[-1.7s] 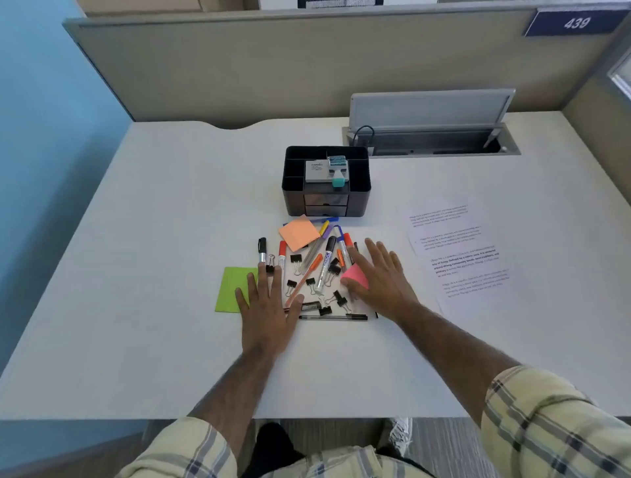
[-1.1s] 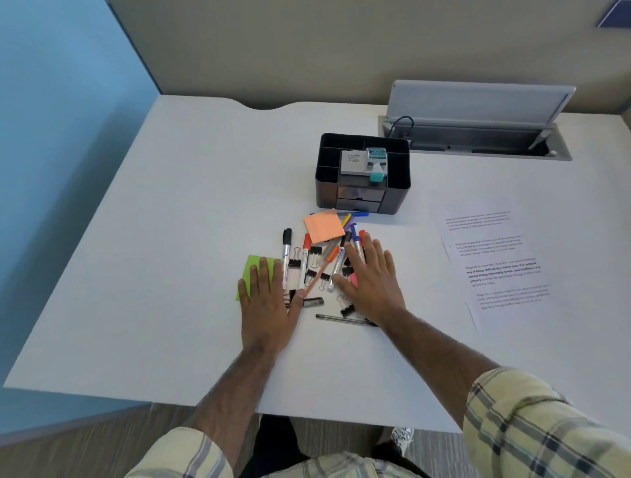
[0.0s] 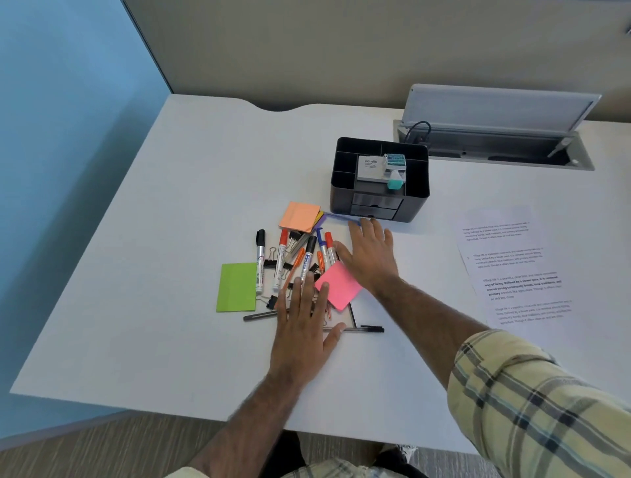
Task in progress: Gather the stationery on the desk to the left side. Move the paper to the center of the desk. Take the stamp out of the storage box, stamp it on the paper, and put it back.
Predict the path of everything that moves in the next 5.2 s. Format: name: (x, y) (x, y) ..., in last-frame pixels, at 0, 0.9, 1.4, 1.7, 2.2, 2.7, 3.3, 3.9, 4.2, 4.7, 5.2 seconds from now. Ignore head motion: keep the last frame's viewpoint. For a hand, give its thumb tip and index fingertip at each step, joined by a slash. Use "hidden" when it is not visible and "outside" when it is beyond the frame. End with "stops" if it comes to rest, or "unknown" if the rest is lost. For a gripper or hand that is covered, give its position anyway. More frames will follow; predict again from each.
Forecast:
printed paper sheet: (517, 276) (517, 276) (516, 270) (491, 280) (470, 311) (436, 298) (437, 308) stops
pink sticky note pad: (338, 285) (320, 283) (332, 287) stops
blue ballpoint pen: (343, 218) (330, 219) (331, 227) stops
orange pen: (294, 268) (286, 267) (280, 278) stops
orange pen: (321, 264) (311, 260) (307, 266) stops
black ballpoint pen: (355, 329) (339, 319) (330, 314) (322, 318) stops
dark pencil: (352, 313) (336, 271) (327, 250) stops
black binder clip: (271, 302) (258, 300) stops
left hand: (335, 321)/(318, 283) (323, 310)/(298, 279) (350, 325)/(335, 285) (403, 336)/(401, 300) (433, 363)/(423, 315) (412, 338)/(402, 296) (404, 338)/(397, 299) (408, 312)/(398, 278) (370, 204)/(364, 184) (379, 183)/(377, 153) (378, 177)/(379, 152)
right hand: (337, 241)/(351, 227) (308, 282)/(321, 247) (483, 297)/(502, 279) (481, 324)/(501, 307) (460, 345)/(478, 316) (462, 333)/(479, 305) (474, 357)/(491, 325) (481, 343)/(488, 318) (449, 256)/(441, 240) (401, 188)/(392, 180) (414, 173)/(409, 168)

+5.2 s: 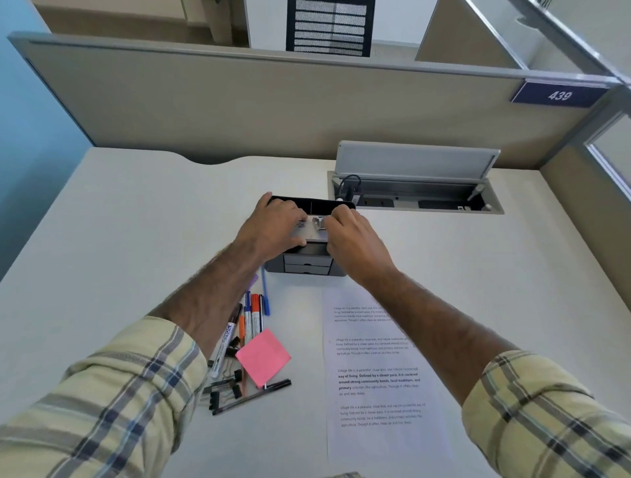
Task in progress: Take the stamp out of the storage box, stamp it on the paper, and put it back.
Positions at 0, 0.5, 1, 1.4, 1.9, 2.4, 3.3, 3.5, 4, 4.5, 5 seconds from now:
teal date stamp: (321, 224) (350, 199) (323, 211) (319, 219) (318, 221) (320, 219) (421, 321) (437, 381) (438, 451) (428, 442) (423, 442)
left hand: (306, 238)/(306, 212) (305, 208)/(304, 200) (295, 192)/(294, 190) (291, 188)/(294, 187) (292, 189)/(293, 187) (290, 194)/(296, 194) (342, 281)/(341, 269) (386, 373)/(388, 353) (407, 405)/(397, 359) (396, 396)/(396, 358) (396, 396)/(396, 358)
right hand: (339, 236)/(333, 232) (366, 200)/(357, 190) (330, 203)/(320, 194) (327, 209)/(314, 200) (328, 213)/(315, 202) (330, 207)/(319, 200) (439, 327)/(425, 307) (453, 386)/(440, 367) (458, 458)/(439, 434) (447, 449)/(427, 425) (445, 452)/(421, 428)

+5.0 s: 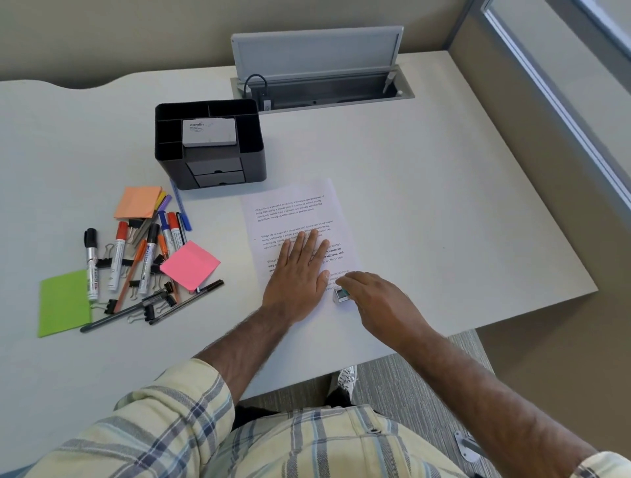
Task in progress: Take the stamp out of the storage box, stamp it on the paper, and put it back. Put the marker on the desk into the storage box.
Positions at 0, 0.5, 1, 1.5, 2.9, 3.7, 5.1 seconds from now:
teal date stamp: (342, 294) (341, 293) (342, 296) (393, 266) (212, 118) (215, 120) (215, 125)
red-capped white marker: (117, 255) (117, 255) (117, 255) (117, 255) (117, 255) (117, 255) (107, 234)
left hand: (322, 270)/(320, 240) (322, 270)/(319, 240) (323, 271)/(320, 241) (322, 271)/(319, 242) (189, 197)/(159, 163) (190, 186)/(161, 155) (110, 247)/(102, 258)
right hand: (361, 297)/(340, 284) (364, 301)/(340, 282) (363, 299)/(341, 286) (410, 272)/(401, 250) (237, 157)/(220, 140) (223, 165)/(222, 135) (202, 271)/(195, 258)

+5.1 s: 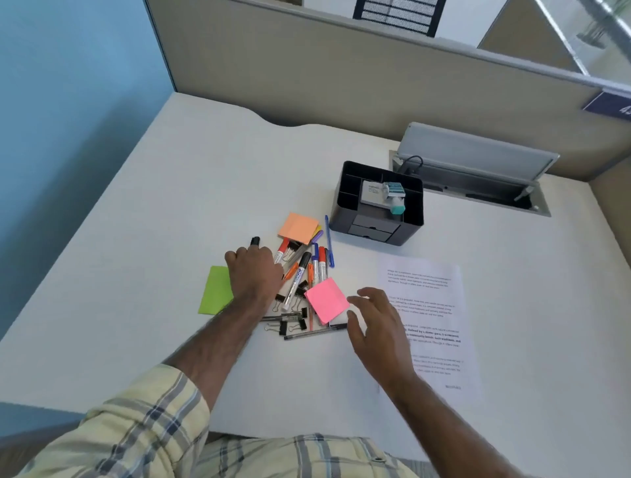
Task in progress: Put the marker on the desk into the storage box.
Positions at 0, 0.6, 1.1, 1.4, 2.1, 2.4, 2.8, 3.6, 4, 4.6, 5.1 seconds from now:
black-capped white marker: (254, 243) (254, 243) (254, 250) (259, 250) (363, 168) (359, 184) (359, 187) (359, 194) stops
red-capped white marker: (281, 251) (359, 228) (365, 191) (360, 197) (381, 178) stops
blue-capped white marker: (315, 262) (315, 262) (315, 262) (315, 262) (315, 262) (315, 262) (317, 253) (332, 240) (361, 199) (358, 181) (362, 181)
left hand: (276, 262)/(265, 268) (345, 236)/(340, 233) (259, 254)/(244, 260) (258, 253)/(246, 260) (318, 211)/(312, 202) (306, 253)/(295, 254) (325, 263)/(310, 263) (337, 251)/(327, 259) (347, 225)/(335, 209) (330, 258)/(315, 250) (328, 262)/(316, 258)
right hand: (353, 315)/(350, 301) (357, 218)/(361, 203) (374, 182)/(367, 181) (365, 185)/(358, 182) (374, 159)/(372, 154) (369, 164)/(366, 159) (370, 181)/(367, 167) (358, 235)/(356, 223) (372, 184)/(369, 174) (369, 169)/(360, 164) (373, 170)/(364, 168)

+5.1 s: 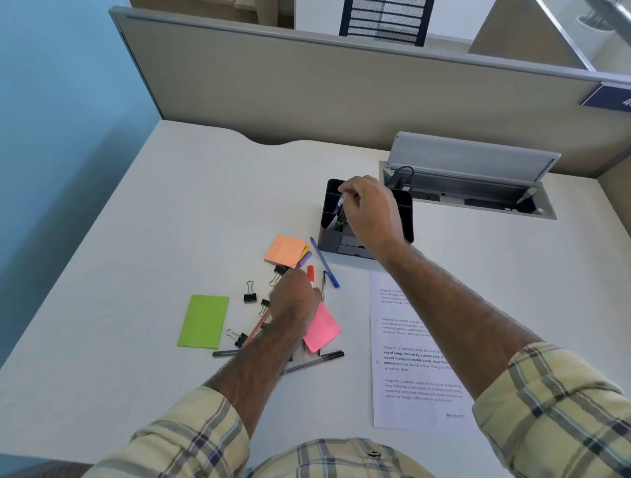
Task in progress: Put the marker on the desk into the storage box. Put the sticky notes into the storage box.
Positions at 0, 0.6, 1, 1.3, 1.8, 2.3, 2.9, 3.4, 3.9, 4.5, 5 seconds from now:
orange sticky note pad: (285, 251) (285, 251) (285, 251) (285, 251) (285, 251) (285, 251) (285, 251) (285, 251) (291, 250) (379, 238) (420, 216)
black-capped white marker: (282, 307) (282, 307) (282, 307) (289, 294) (297, 289) (326, 190) (340, 195) (339, 200) stops
blue-capped white marker: (340, 204) (344, 196) (347, 191) stops
red-capped white marker: (311, 276) (329, 216) (344, 188) (337, 199) (328, 205) stops
left hand: (315, 286)/(303, 283) (325, 227)/(321, 228) (276, 270)/(278, 277) (290, 297)/(278, 298) (297, 290)/(287, 289) (308, 217)/(304, 206) (276, 283)/(271, 270) (291, 279)/(279, 262) (285, 253)/(277, 261) (332, 231)/(339, 228) (331, 327)/(304, 309)
right hand: (350, 192)/(342, 190) (323, 214)/(325, 201) (361, 176)/(349, 172) (354, 185)/(340, 182) (350, 196)/(342, 191) (340, 178)/(339, 170) (348, 187)/(341, 182) (363, 218)/(356, 214) (363, 243)/(358, 245) (386, 230)/(387, 233) (428, 209)/(426, 205)

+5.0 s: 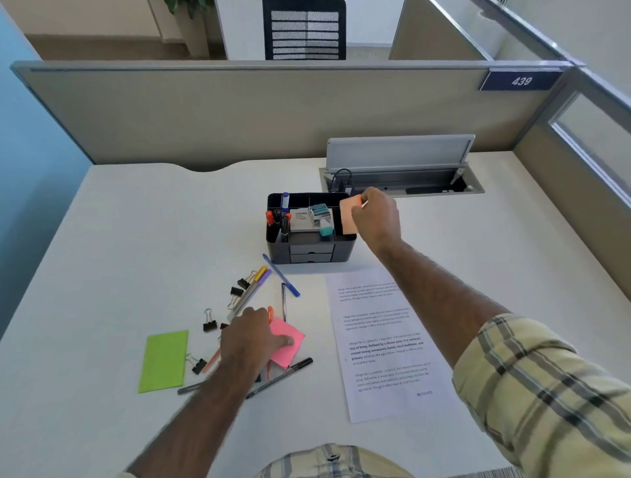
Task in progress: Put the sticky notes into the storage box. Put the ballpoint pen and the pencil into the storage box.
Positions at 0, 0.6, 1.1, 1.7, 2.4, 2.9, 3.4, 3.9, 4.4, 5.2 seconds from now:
green sticky note pad: (164, 361) (164, 361) (164, 361) (167, 357) (196, 321) (339, 248) (343, 218) (334, 224) stops
pink sticky note pad: (286, 342) (296, 317) (357, 210) (338, 232) stops
orange sticky note pad: (351, 214) (338, 230) (338, 230) hidden hidden hidden hidden hidden hidden hidden
purple-capped pen: (252, 291) (252, 291) (252, 291) (252, 291) (252, 291) (252, 291) (252, 291) (259, 277) (266, 286) (318, 172)
yellow-capped pen: (249, 286) (249, 286) (249, 286) (249, 286) (249, 286) (249, 286) (249, 286) (249, 286) (249, 286) (254, 270)
left hand: (293, 336)/(265, 324) (294, 302)/(288, 306) (252, 270)/(253, 267) (183, 341)/(146, 341) (201, 289)/(200, 289) (299, 259)/(302, 261) (242, 292)/(245, 295) (259, 292)/(246, 286) (256, 291)/(249, 293) (258, 267)/(248, 268)
right hand: (359, 205)/(357, 203) (320, 295)/(318, 280) (371, 216)/(368, 216) (357, 223)/(357, 220) (318, 286)/(321, 279) (349, 245)/(353, 234) (355, 212)/(350, 197) (346, 211)/(343, 209) (322, 244)/(318, 245) (335, 161)/(328, 152)

